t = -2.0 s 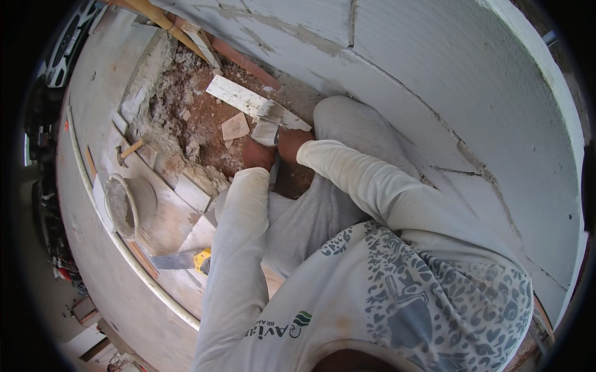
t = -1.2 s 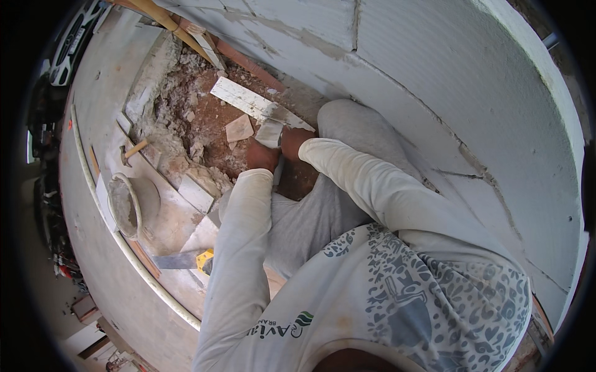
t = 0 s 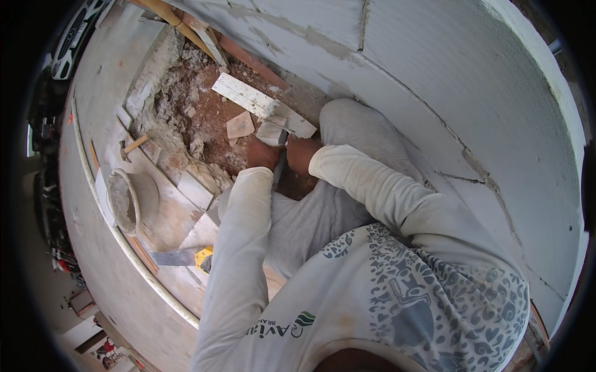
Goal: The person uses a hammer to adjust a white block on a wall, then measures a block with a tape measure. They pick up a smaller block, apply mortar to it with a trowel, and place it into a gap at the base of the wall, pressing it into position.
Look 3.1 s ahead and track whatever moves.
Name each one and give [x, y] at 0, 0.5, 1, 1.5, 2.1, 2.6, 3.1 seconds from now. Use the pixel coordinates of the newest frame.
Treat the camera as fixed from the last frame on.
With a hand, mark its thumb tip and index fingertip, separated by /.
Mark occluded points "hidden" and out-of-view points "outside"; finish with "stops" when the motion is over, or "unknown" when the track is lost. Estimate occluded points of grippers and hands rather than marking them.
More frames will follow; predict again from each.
trowel with wooden handle: [279, 127] [281, 123] [276, 120] [287, 119] [284, 130] [282, 135] [269, 134]
right hand: [295, 151]/[297, 136] [292, 146]/[294, 138] [288, 144]/[289, 135] [296, 145]/[299, 132] [298, 161]/[297, 143] [297, 163]/[297, 148] [289, 160]/[290, 141]

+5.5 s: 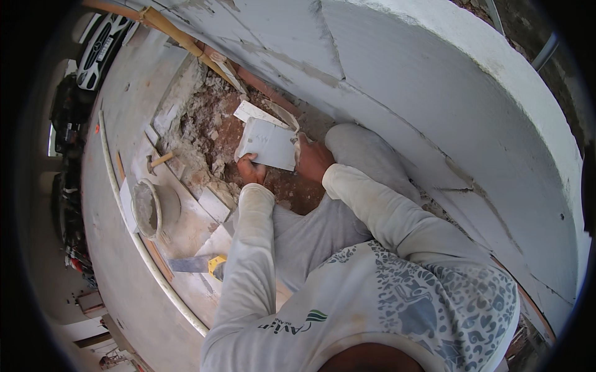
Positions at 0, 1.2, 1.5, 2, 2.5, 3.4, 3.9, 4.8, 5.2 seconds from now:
small white masonry block: [267, 144] [242, 148] [245, 149] [253, 156] [269, 146] [280, 145] [279, 144] [280, 144] [277, 149]
trowel with wooden handle: [290, 123] [285, 105] [279, 104] [280, 103] [290, 106] [277, 129] [277, 125] [287, 131] [278, 137]
left hand: [252, 155]/[248, 140] [216, 176]/[208, 151] [218, 177]/[211, 151] [238, 186]/[222, 157] [272, 161]/[247, 141] [287, 156]/[264, 138] [285, 157]/[262, 138] stops
right hand: [298, 158]/[301, 140] [284, 145]/[284, 133] [282, 157]/[281, 133] [292, 144]/[287, 132] [294, 132]/[299, 132] [288, 153]/[298, 144] [290, 153]/[300, 144] [295, 156]/[305, 148] [294, 157]/[304, 148]

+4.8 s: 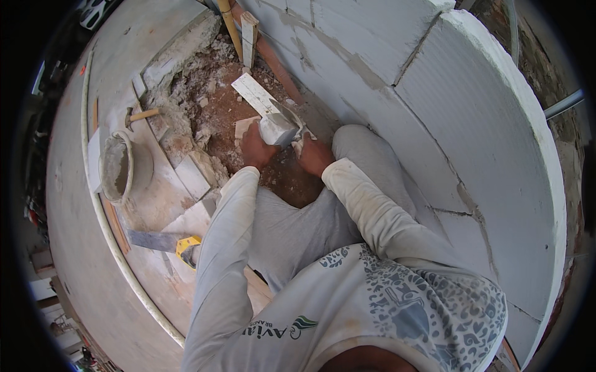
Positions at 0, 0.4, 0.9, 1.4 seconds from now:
trowel with wooden handle: [290, 119] [278, 122] [280, 125] [275, 126]
right hand: [292, 147]/[302, 141] [291, 147]/[301, 140] [294, 156]/[304, 150] [293, 159]/[301, 149]

